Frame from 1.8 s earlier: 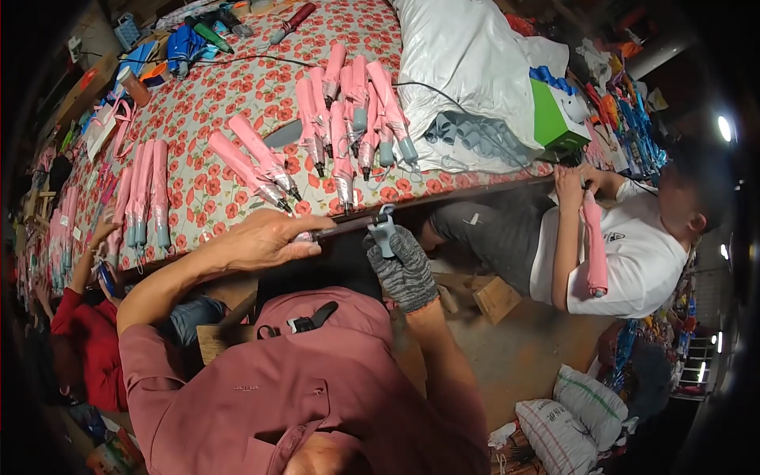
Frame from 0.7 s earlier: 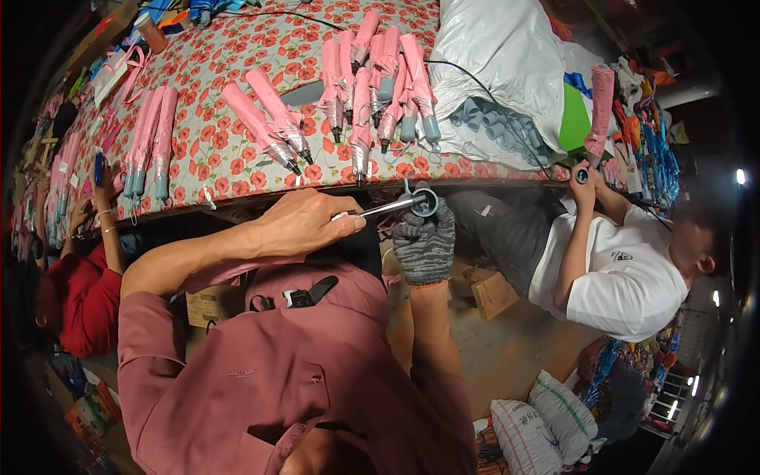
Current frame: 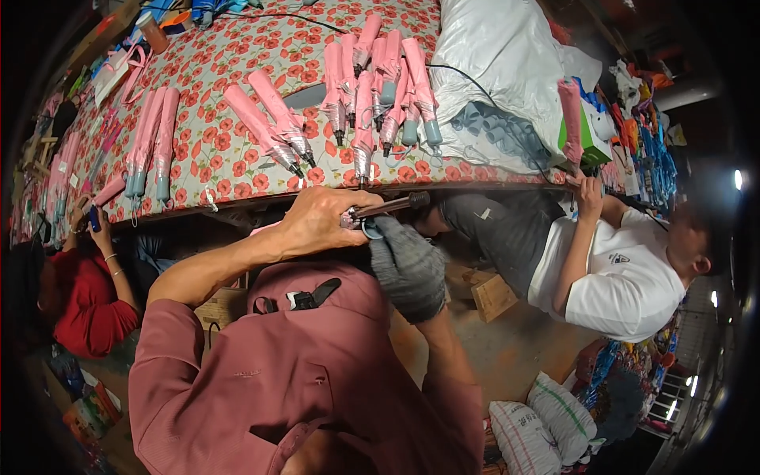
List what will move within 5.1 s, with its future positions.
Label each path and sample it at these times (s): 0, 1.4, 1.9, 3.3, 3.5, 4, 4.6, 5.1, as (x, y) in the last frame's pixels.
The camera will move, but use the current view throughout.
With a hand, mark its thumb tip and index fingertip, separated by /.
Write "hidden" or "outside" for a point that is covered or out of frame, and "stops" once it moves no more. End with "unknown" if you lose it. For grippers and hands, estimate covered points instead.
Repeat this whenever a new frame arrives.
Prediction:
pink folded umbrella: (275, 228) (331, 224) (305, 234) (255, 223) (248, 221) (253, 223) (249, 214) (246, 215)
grey-blue umbrella handle: (374, 226) (362, 235) (427, 217) (419, 208) (411, 208) stops
left hand: (362, 235)/(375, 205) (357, 248)/(371, 223) (348, 227)/(353, 215) (367, 218)/(355, 214) (362, 218)/(348, 213) stops
right hand: (381, 244)/(380, 219) (359, 243)/(357, 216) (427, 237)/(431, 209) (428, 224)/(432, 190) (422, 220)/(422, 194) (422, 213)/(418, 196) (416, 218)/(412, 199) (417, 232)/(412, 212)

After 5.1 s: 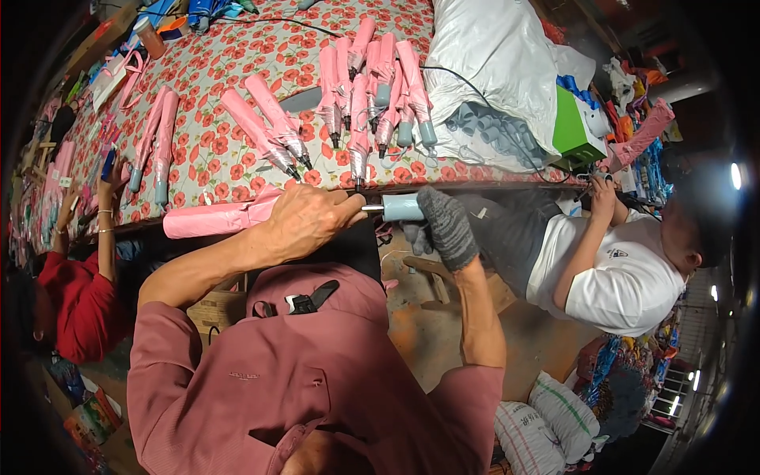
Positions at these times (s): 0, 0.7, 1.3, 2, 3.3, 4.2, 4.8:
pink folded umbrella: (243, 215) (234, 220) (224, 227) (208, 225) (209, 224) (220, 228) (238, 217)
grey-blue umbrella handle: (404, 208) (382, 243) (363, 265) (357, 254) (354, 246) (364, 241) (325, 239)
left hand: (355, 213)/(342, 209) (339, 238)/(334, 230) (327, 249)/(329, 241) (318, 251)/(324, 241) (321, 259)/(312, 255) (325, 251)/(317, 241) (299, 234)/(300, 224)
right hand: (413, 227)/(407, 209) (390, 230)/(385, 214) (365, 257)/(365, 234) (357, 253)/(360, 233) (348, 269)/(348, 243) (354, 250)/(354, 226) (312, 248)/(323, 222)

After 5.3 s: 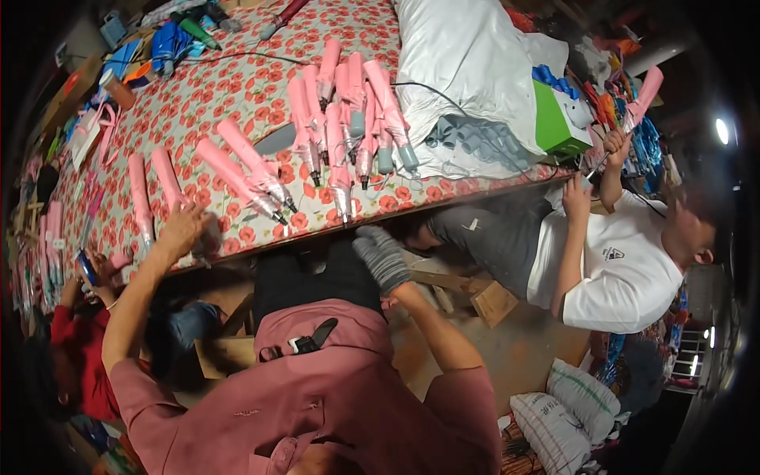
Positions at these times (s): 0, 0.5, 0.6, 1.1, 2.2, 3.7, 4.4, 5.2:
grey-blue umbrella handle: (249, 260) (188, 239) stops
pink folded umbrella: (237, 178) (232, 183) (230, 181) (234, 217) (254, 311) (218, 298) (219, 296) (227, 285)
grey-blue umbrella handle: hidden hidden hidden (402, 215) (348, 348) (372, 284) (366, 271) (360, 262)
left hand: (203, 226)/(211, 214) (263, 209)/(268, 199) (260, 211)/(266, 203) (286, 225)/(291, 215) (305, 301)/(307, 285) (324, 293)/(318, 288) (320, 285)/(315, 281) (320, 277)/(324, 266)
right hand: (359, 243)/(361, 231) (437, 132)/(448, 123) (432, 133)/(443, 124) (401, 216)/(412, 193) (340, 353)/(340, 343) (377, 303)/(363, 270) (373, 278)/(361, 259) (370, 263)/(370, 236)

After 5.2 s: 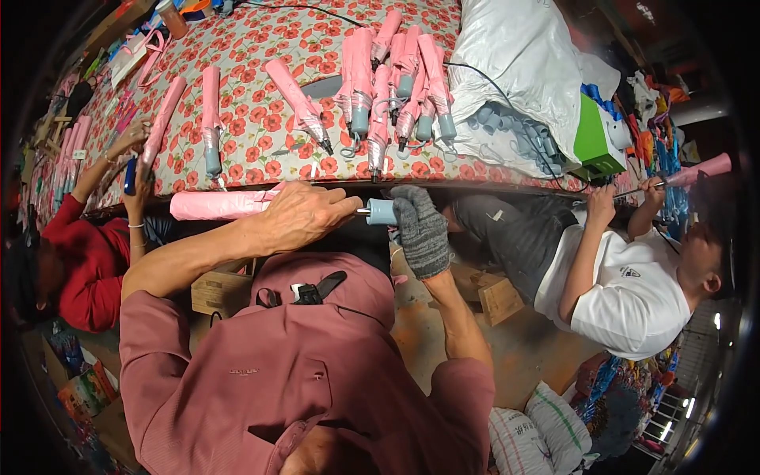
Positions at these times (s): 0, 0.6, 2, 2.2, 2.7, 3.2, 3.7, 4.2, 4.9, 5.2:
pink folded umbrella: (243, 204) (231, 206) (233, 234) (234, 236) (238, 202) (243, 243) (209, 232) (222, 198) (235, 211) (229, 131)
grey-blue umbrella handle: (384, 211) (386, 205) (361, 241) (353, 264) (360, 250) (362, 246) (348, 264) (336, 244) (316, 246) (265, 189)
left hand: (341, 213)/(348, 204) (338, 209)/(343, 199) (336, 263)/(325, 257) (339, 268)/(328, 267) (336, 249)/(324, 240) (333, 258)/(320, 256) (343, 255)/(331, 249) (331, 239)/(321, 229) (303, 241)/(310, 225) (263, 174)/(268, 167)
right hand: (394, 214)/(399, 187) (394, 216)/(394, 192) (358, 262)/(370, 211) (358, 277)/(355, 240) (359, 258)/(362, 236) (372, 259)/(367, 237) (359, 265)/(360, 238) (359, 213)/(375, 245) (314, 261)/(321, 235) (346, 201)/(362, 184)

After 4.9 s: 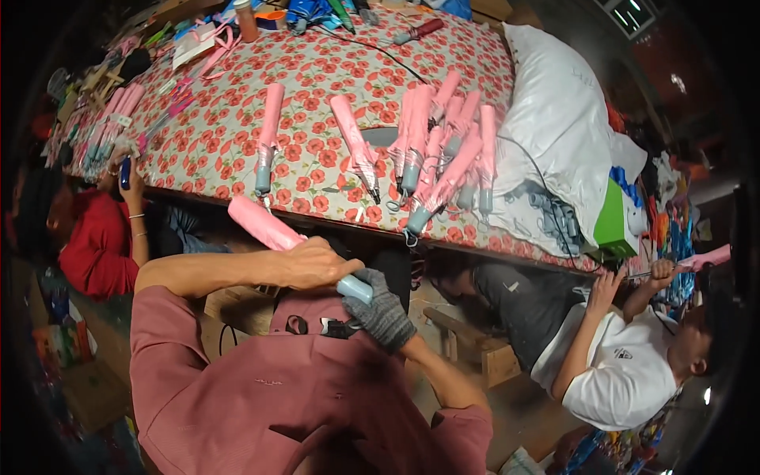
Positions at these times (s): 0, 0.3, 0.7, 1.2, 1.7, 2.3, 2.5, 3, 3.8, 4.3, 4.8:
pink folded umbrella: (283, 237) (283, 156) (198, 147) stops
grey-blue umbrella handle: (355, 289) (313, 222) (177, 213) stops
pink folded umbrella: (355, 142) (355, 142) (355, 142) (346, 144) (334, 177) (340, 257) (335, 262) (342, 266) (323, 270) (286, 258) (282, 252)
grey-blue umbrella handle: hidden hidden hidden hidden hidden hidden (519, 211) (462, 215) (443, 245) (437, 248) (424, 251)
left hand: (339, 280)/(349, 267) (310, 206)/(315, 201) (323, 198)/(331, 194) (372, 178)/(379, 172) (373, 221)/(391, 208) (389, 223)/(397, 223) (391, 225)/(399, 230) (399, 254)/(402, 255) (390, 265)/(386, 263) (389, 259)/(383, 252) (374, 261)/(368, 252)
right hand: (346, 300)/(356, 277) (384, 250)/(400, 237) (414, 223)/(433, 217) (369, 195)/(374, 189) (416, 254)/(416, 244) (504, 193)/(513, 193) (509, 202)/(507, 198) (473, 232)/(476, 201) (439, 258)/(456, 234) (440, 249)/(448, 232) (429, 262)/(432, 240)

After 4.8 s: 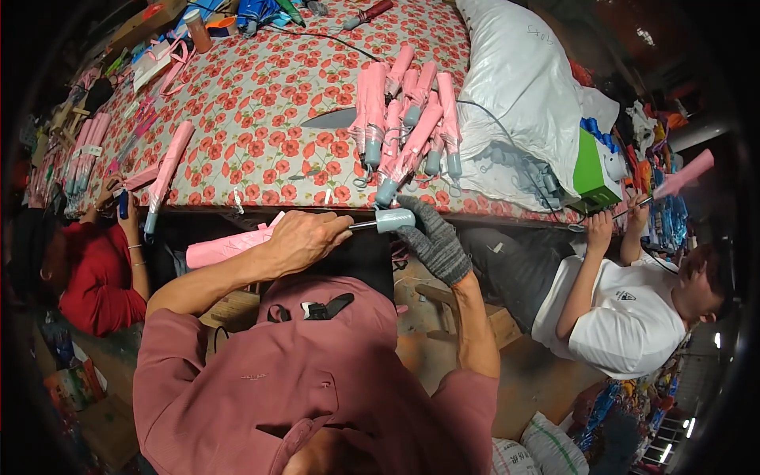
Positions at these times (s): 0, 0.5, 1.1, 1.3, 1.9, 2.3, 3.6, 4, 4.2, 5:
pink folded umbrella: (255, 242) (250, 243) (249, 230) (247, 237) (246, 229) (234, 220) (242, 215) (235, 204) (249, 204) (257, 203)
grey-blue umbrella handle: (394, 220) (391, 233) (383, 270) (382, 264) (374, 267) (378, 260) (373, 250) (370, 263) (373, 261) (376, 257)
left hand: (345, 236)/(337, 228) (343, 243)/(347, 230) (339, 259)/(342, 251) (338, 264)/(337, 257) (336, 271)/(338, 262) (336, 258)/(340, 249) (334, 258)/(325, 252) (335, 252)/(324, 243) (338, 249)/(328, 242) (324, 243)/(328, 228)
right hand: (400, 230)/(401, 208) (415, 249)/(397, 236) (388, 259)/(389, 240) (379, 266)/(382, 247) (369, 281)/(370, 254) (372, 285)/(371, 252) (369, 272)/(370, 248) (363, 278)/(364, 257) (369, 268)/(373, 240) (368, 278)/(374, 245)

